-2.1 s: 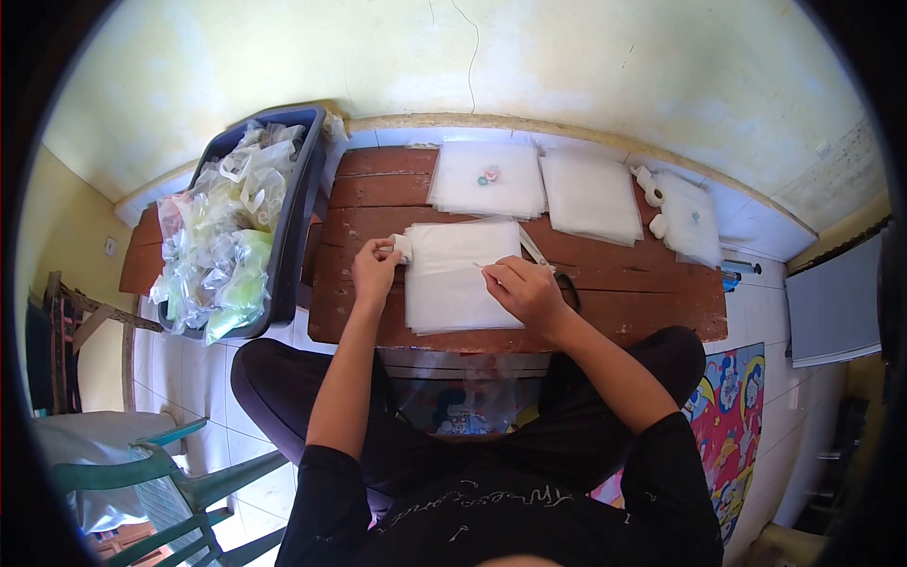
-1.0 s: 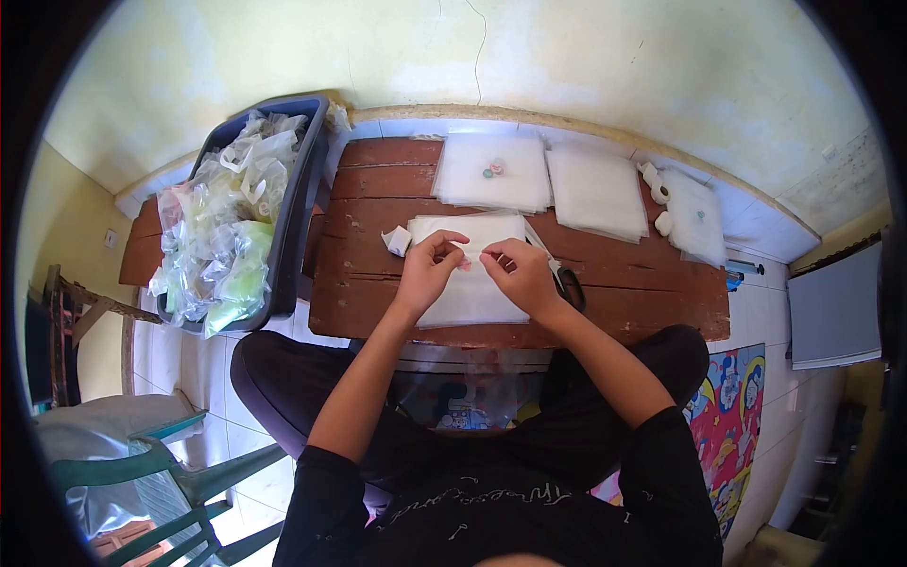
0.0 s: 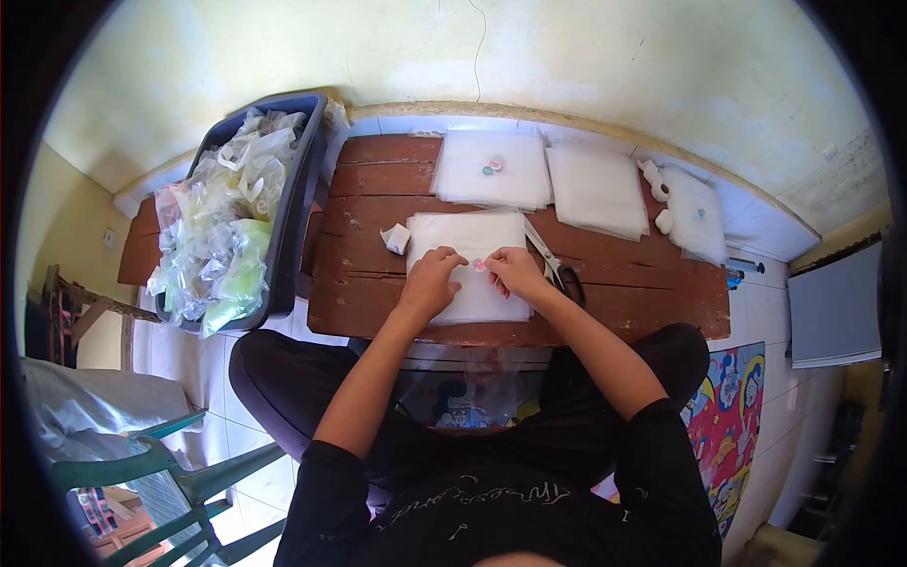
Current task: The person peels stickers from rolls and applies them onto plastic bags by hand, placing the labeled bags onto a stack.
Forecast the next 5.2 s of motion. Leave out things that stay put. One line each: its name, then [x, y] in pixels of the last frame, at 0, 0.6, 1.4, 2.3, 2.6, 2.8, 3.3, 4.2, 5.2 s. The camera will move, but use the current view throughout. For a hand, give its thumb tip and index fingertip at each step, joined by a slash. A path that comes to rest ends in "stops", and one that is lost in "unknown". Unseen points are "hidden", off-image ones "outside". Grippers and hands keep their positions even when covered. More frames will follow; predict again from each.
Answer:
round pink sticker: [479, 264] [476, 264] [474, 263] [480, 263] [480, 263] [480, 263] [490, 266] [496, 219] [497, 247]
clear plastic bag: [469, 269] [469, 269] [469, 269] [469, 269] [471, 266] [476, 266] [481, 266] [491, 228] [490, 249]
left hand: [458, 287]/[463, 266] [457, 287]/[466, 265] [456, 288]/[467, 265] [460, 291]/[470, 263] [462, 289]/[471, 264] [469, 292]/[476, 268] [474, 295]/[481, 279] [468, 254]/[476, 253] [455, 258]/[452, 251]
right hand: [485, 262]/[485, 269] [477, 260]/[481, 269] [478, 268]/[484, 258] [519, 256]/[528, 229] [522, 250]/[531, 227] [518, 250]/[533, 231] [521, 243]/[527, 220] [543, 199]/[550, 179] [533, 232]/[539, 199]

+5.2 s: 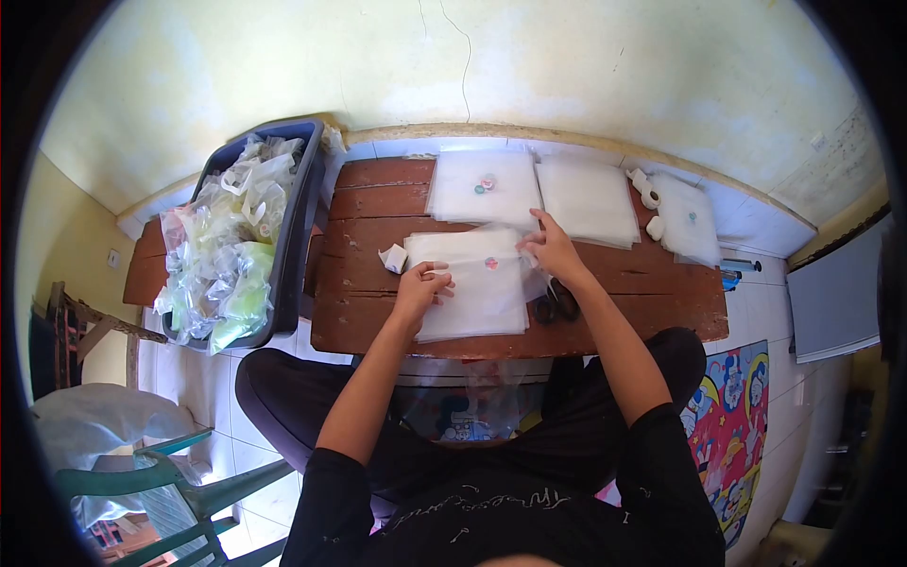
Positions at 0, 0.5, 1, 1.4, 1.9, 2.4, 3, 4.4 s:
white sticker roll: [393, 258] [393, 258] [393, 258] [393, 258] [393, 258] [396, 257] [413, 255] [488, 294]
round pink sticker: [490, 262] [489, 254] [498, 188] [480, 181] stops
clear plastic bag: [483, 265] [485, 260] [489, 186] stops
left hand: [450, 275]/[448, 268] [454, 264]/[449, 254] [456, 208]/[445, 182] [457, 208]/[458, 186] [460, 227]/[456, 218] [395, 265]/[388, 255] [413, 267]/[400, 245] [486, 308]/[479, 288]
right hand: [524, 247]/[530, 214] [530, 245]/[528, 240] [535, 179]/[537, 173] [517, 187]/[522, 172] [505, 211]/[507, 203] [434, 270]/[433, 254] [418, 267]/[417, 244] [495, 291]/[497, 288]

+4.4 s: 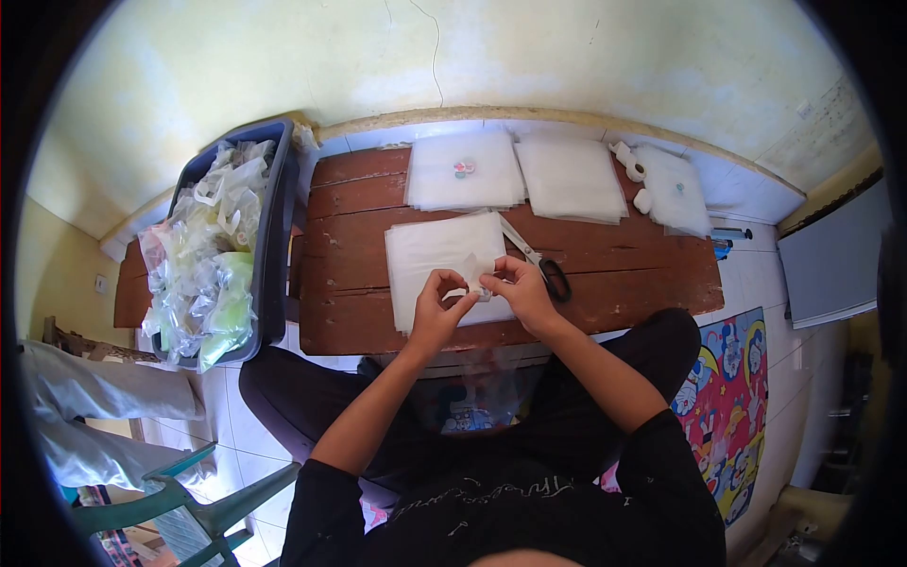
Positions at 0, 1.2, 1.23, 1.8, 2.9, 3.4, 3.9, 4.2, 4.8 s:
white sticker roll: [475, 282] [469, 287] [469, 287] [462, 281] [360, 256] stops
round blue-green sticker: hidden hidden hidden [479, 272] [466, 281] [462, 274] [463, 268] [456, 272] [455, 272]
left hand: [474, 297]/[465, 277] [466, 290]/[470, 287] [466, 290]/[470, 287] [460, 283]/[461, 276] [462, 281]/[458, 277] [453, 273]/[460, 276] [447, 293]/[441, 264] [448, 295]/[444, 264] [447, 295]/[447, 269]
right hand: [481, 279]/[483, 275] [478, 293]/[477, 283] [478, 293]/[477, 283] [490, 276]/[490, 270] [468, 282]/[473, 271] [470, 272]/[469, 274] [469, 265]/[471, 273] [462, 273]/[462, 277] [460, 272]/[464, 273]

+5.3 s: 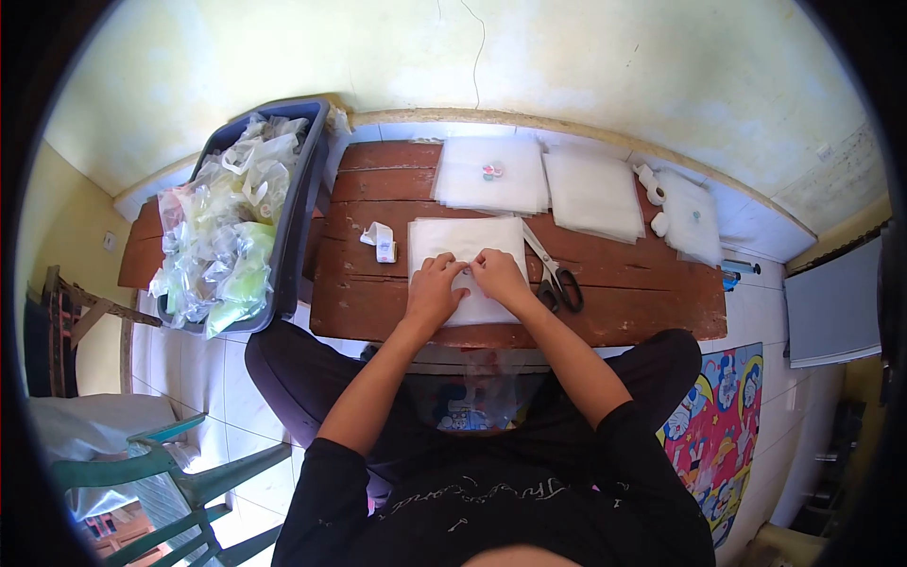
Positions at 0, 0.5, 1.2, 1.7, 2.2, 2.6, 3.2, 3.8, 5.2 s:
round blue-green sticker: [466, 269] [466, 268] [470, 267] [470, 267] [478, 264] [483, 261] [477, 241] [510, 188] [495, 170]
clear plastic bag: [466, 271] [466, 271] [466, 271] [469, 269] [474, 266] [482, 265] [478, 242] [505, 185] [492, 174]
left hand: [465, 293]/[466, 267] [466, 293]/[464, 268] [464, 291]/[464, 268] [448, 290]/[446, 260] [455, 282]/[451, 256] [450, 270]/[444, 265] [455, 259]/[444, 242] [464, 218]/[454, 200] [423, 247]/[419, 242]
right hand: [472, 262]/[477, 266] [471, 264]/[479, 263] [483, 276]/[489, 260] [509, 278]/[531, 250] [523, 266]/[528, 253] [533, 258]/[547, 238] [521, 226]/[510, 215] [560, 197]/[556, 181] [471, 252]/[468, 243]

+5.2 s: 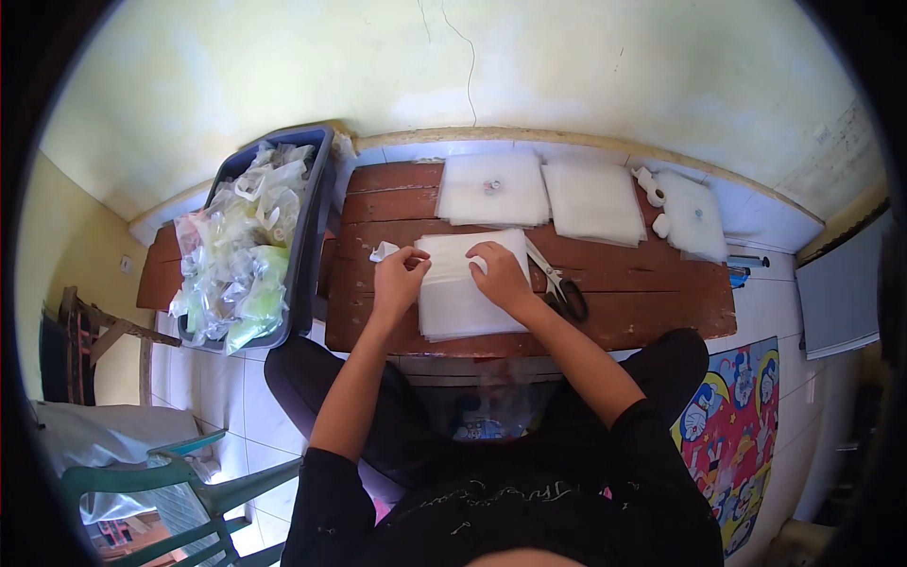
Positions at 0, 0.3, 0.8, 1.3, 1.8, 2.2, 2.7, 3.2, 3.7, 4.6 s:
white sticker roll: [384, 252] [389, 262] [401, 257] [464, 269] [482, 280] [483, 284] [488, 286] [477, 275] [476, 282] [412, 267]
left hand: [428, 263]/[424, 258] [386, 275]/[376, 263] [412, 267]/[402, 255] [470, 285]/[465, 274] [488, 299]/[479, 288] [489, 300]/[485, 289] [491, 303]/[493, 290] [481, 292]/[482, 287] [485, 302]/[481, 301] [424, 273]/[413, 260]
right hand: [474, 265]/[471, 257] [423, 278]/[418, 264] [412, 272]/[404, 253] [476, 281]/[476, 264] [493, 291]/[494, 273] [495, 289]/[496, 278] [500, 282]/[498, 275] [492, 296]/[488, 285] [492, 306]/[490, 294] [493, 313]/[489, 304]

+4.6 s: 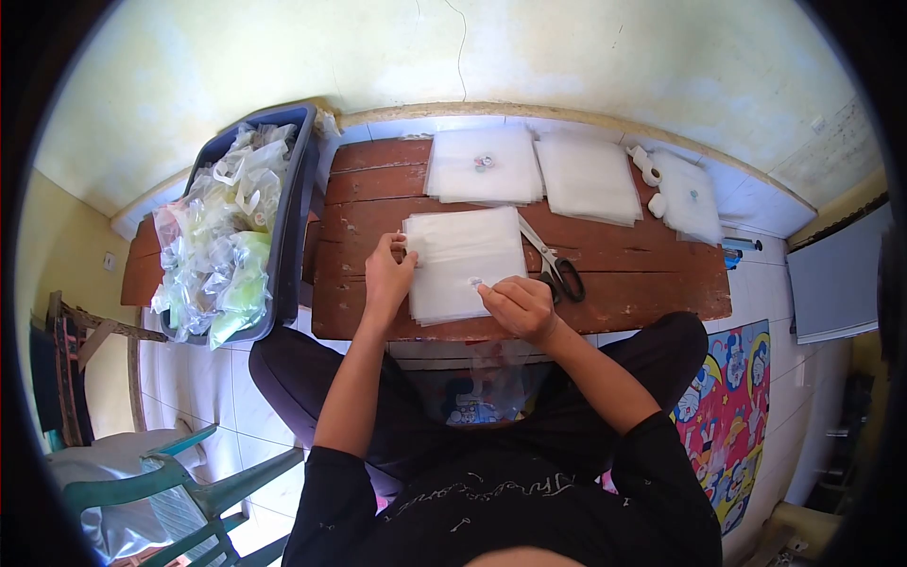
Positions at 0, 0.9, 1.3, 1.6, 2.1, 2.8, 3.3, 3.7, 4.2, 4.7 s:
round pale blue sticker: [476, 282] [465, 275] [472, 277] [483, 265] [473, 266] [471, 266] [472, 264] [472, 264] [493, 240] [513, 211]
clear plastic bag: [465, 264] [465, 264] [465, 264] [465, 264] [465, 264] [465, 264] [465, 264] [470, 262] [486, 244] [517, 212]
left hand: [414, 254]/[401, 240] [460, 269]/[460, 252] [470, 273]/[473, 256] [461, 288]/[461, 262] [462, 290]/[464, 264] [461, 287]/[467, 268] [463, 290]/[461, 258] [469, 286]/[469, 263] [464, 265]/[454, 242] [460, 224]/[463, 226]
right hand: [490, 295]/[485, 287] [477, 298]/[475, 283] [479, 279]/[480, 280] [491, 260]/[489, 266] [478, 263]/[475, 268] [476, 267]/[479, 266] [505, 258]/[518, 232] [511, 262]/[526, 234] [529, 226]/[528, 227] [560, 196]/[552, 197]

